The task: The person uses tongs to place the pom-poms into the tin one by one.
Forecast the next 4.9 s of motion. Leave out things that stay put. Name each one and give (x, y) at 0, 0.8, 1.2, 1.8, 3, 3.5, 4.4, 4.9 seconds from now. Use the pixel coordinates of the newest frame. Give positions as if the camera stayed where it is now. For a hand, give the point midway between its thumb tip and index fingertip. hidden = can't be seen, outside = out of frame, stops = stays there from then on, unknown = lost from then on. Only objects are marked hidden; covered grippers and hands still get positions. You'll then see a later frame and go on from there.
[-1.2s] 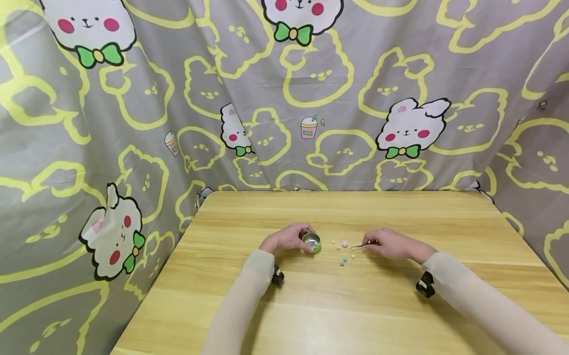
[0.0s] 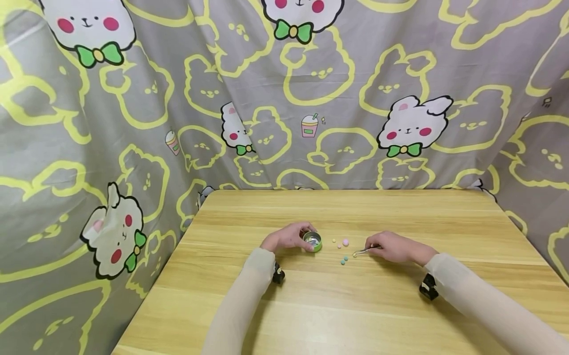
metal tweezers: (365, 249) (363, 242) (359, 236) (352, 229) (331, 227) (323, 230) stops
small yellow pom-pom: (355, 254) (353, 248) (350, 240) (342, 233) (321, 231) (313, 234) (313, 238) hidden
right hand: (369, 254) (368, 245) (364, 239) (356, 232) (333, 230) (327, 233) stops

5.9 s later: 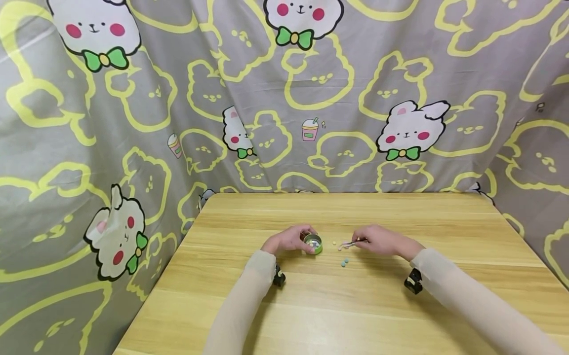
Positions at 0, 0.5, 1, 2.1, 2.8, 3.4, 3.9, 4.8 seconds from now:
metal tweezers: (352, 243) (358, 252) (356, 255) (359, 254) (358, 256) (358, 250) (357, 251) (356, 245)
right hand: (356, 247) (361, 256) (360, 260) (364, 257) (363, 259) (363, 253) (361, 255) (361, 248)

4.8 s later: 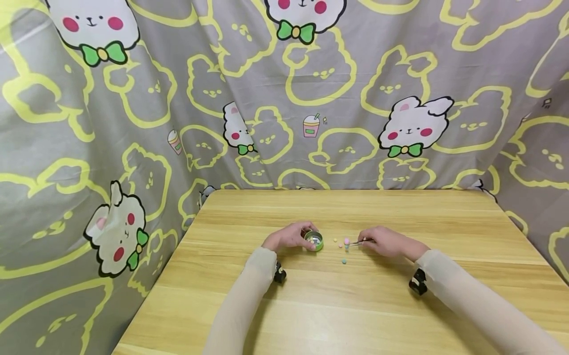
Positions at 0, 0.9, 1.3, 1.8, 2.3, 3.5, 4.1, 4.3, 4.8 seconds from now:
metal tweezers: (357, 243) (348, 229) (340, 227) (329, 229) (326, 230) (326, 231) (341, 235) (346, 238) (354, 247)
small mint green pom-pom: (347, 248) (337, 233) (330, 231) (319, 232) (316, 235) (317, 238) hidden hidden hidden
right hand: (362, 246) (352, 232) (344, 230) (334, 232) (330, 233) (330, 234) (345, 239) (350, 243) (357, 252)

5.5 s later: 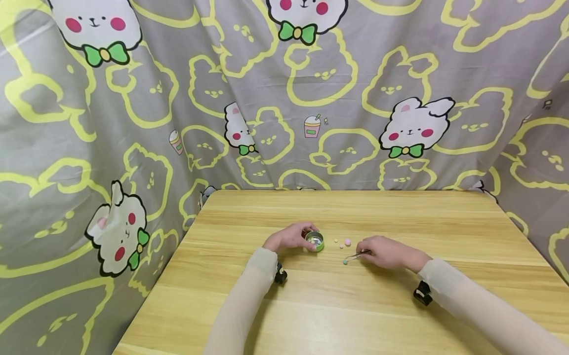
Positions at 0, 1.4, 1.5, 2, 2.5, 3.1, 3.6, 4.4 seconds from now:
metal tweezers: (357, 255) (358, 247) (357, 247) (354, 241) (350, 237) (346, 233) (342, 232) (340, 229)
small teal blue pom-pom: (345, 262) (347, 254) (347, 253) (344, 246) (340, 241) (336, 237) (332, 236) (329, 233)
right hand: (360, 259) (362, 251) (362, 250) (359, 245) (355, 240) (350, 237) (346, 235) (344, 233)

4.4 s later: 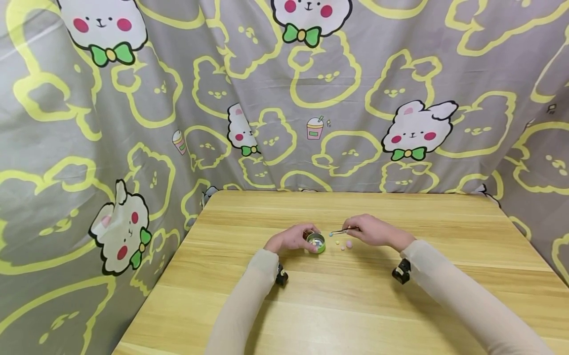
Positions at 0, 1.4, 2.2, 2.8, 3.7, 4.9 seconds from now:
metal tweezers: (341, 231) (330, 232) (335, 233) (360, 236) (359, 238) (358, 230)
small teal blue pom-pom: (331, 235) (321, 235) (320, 240) hidden hidden hidden
large pink pom-pom: (349, 245) (349, 245) (349, 245) (349, 245) (349, 245) (347, 233)
right hand: (346, 234) (334, 235) (342, 235) (364, 239) (364, 242) (362, 232)

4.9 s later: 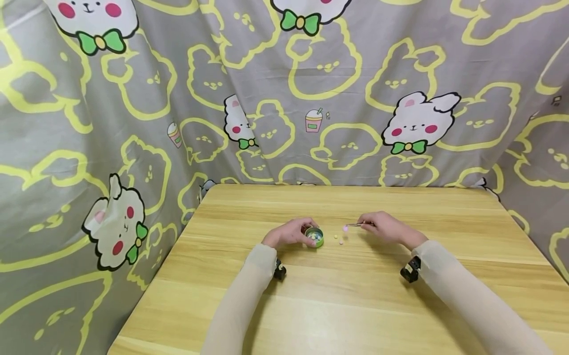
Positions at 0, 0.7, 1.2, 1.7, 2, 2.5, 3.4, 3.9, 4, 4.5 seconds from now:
metal tweezers: (357, 225) (349, 219) (343, 218) (337, 218) (333, 219) (329, 222) (328, 226) stops
large pink pom-pom: (346, 228) (338, 224) (333, 222) (326, 222) (322, 224) (318, 228) (319, 232) stops
right hand: (361, 227) (354, 222) (349, 221) (341, 221) (337, 222) (333, 225) (332, 229) stops

